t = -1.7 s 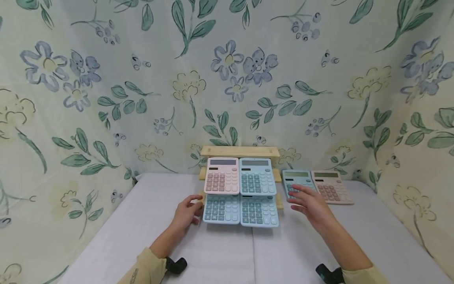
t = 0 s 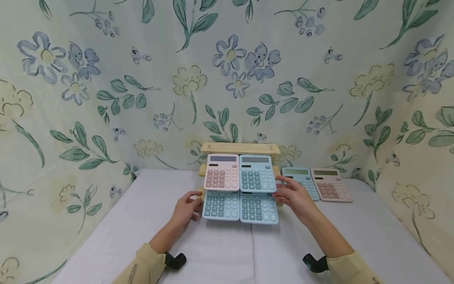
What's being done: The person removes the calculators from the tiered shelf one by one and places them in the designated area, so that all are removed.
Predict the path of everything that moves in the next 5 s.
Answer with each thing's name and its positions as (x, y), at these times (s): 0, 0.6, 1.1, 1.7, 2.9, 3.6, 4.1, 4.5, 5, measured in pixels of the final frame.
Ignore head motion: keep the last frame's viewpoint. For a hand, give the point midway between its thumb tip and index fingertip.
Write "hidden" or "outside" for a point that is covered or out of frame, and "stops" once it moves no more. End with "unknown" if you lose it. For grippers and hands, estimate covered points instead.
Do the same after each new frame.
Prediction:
blue calculator: (258, 174) (257, 174) (257, 173) (258, 173) (261, 176) (276, 181) (289, 185) (302, 190) (323, 199)
right hand: (282, 183) (280, 183) (278, 183) (277, 183) (282, 186) (298, 191) (312, 196) (326, 202) (348, 214)

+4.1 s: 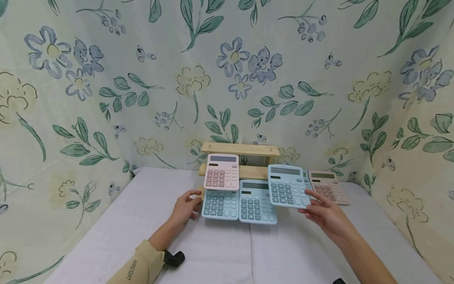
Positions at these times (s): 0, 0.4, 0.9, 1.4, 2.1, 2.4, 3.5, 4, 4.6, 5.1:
blue calculator: (288, 186) (301, 191) (321, 200) (333, 208) (344, 215) (348, 217) (352, 219) (350, 217) stops
right hand: (310, 197) (323, 204) (345, 215) (359, 223) (372, 230) (376, 234) (378, 231) (379, 231) (378, 230) (373, 225)

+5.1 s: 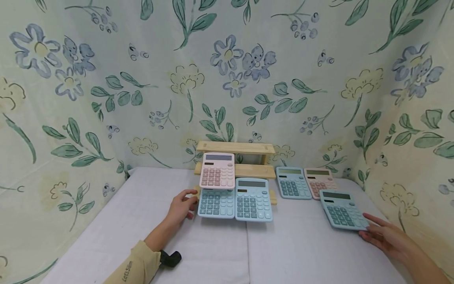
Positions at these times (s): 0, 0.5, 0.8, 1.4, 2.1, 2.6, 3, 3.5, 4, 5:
right hand: (367, 220) (370, 221) (369, 220) (369, 221) (374, 223) (367, 215) (352, 207) (330, 200) (306, 191) (258, 179)

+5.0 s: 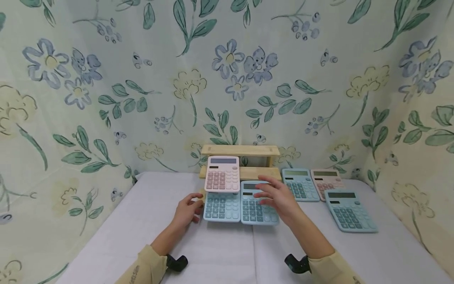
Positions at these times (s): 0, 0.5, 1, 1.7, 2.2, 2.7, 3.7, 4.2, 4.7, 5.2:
pink calculator: (223, 174) (223, 174) (223, 174) (222, 174) (222, 174) (222, 174) (225, 175) (234, 177) (244, 181) (258, 184)
right hand: (263, 181) (250, 178) (244, 178) (237, 181) (237, 182) (237, 182) (242, 184) (250, 187) (262, 190) (277, 193)

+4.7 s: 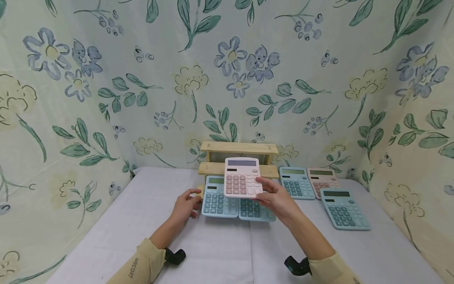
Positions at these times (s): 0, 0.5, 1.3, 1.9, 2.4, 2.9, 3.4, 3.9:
pink calculator: (243, 177) (256, 181) (276, 187) (291, 195) (301, 203) (306, 207) (310, 211) (309, 210)
right hand: (260, 187) (275, 190) (294, 197) (309, 206) (320, 214) (325, 218) (329, 221) (330, 221)

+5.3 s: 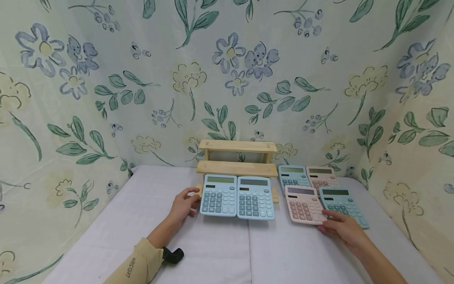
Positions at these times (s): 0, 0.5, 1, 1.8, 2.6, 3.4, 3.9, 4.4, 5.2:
right hand: (328, 217) (330, 220) (344, 216) (369, 217) (366, 218) (365, 210) (346, 205) (320, 204) (290, 205)

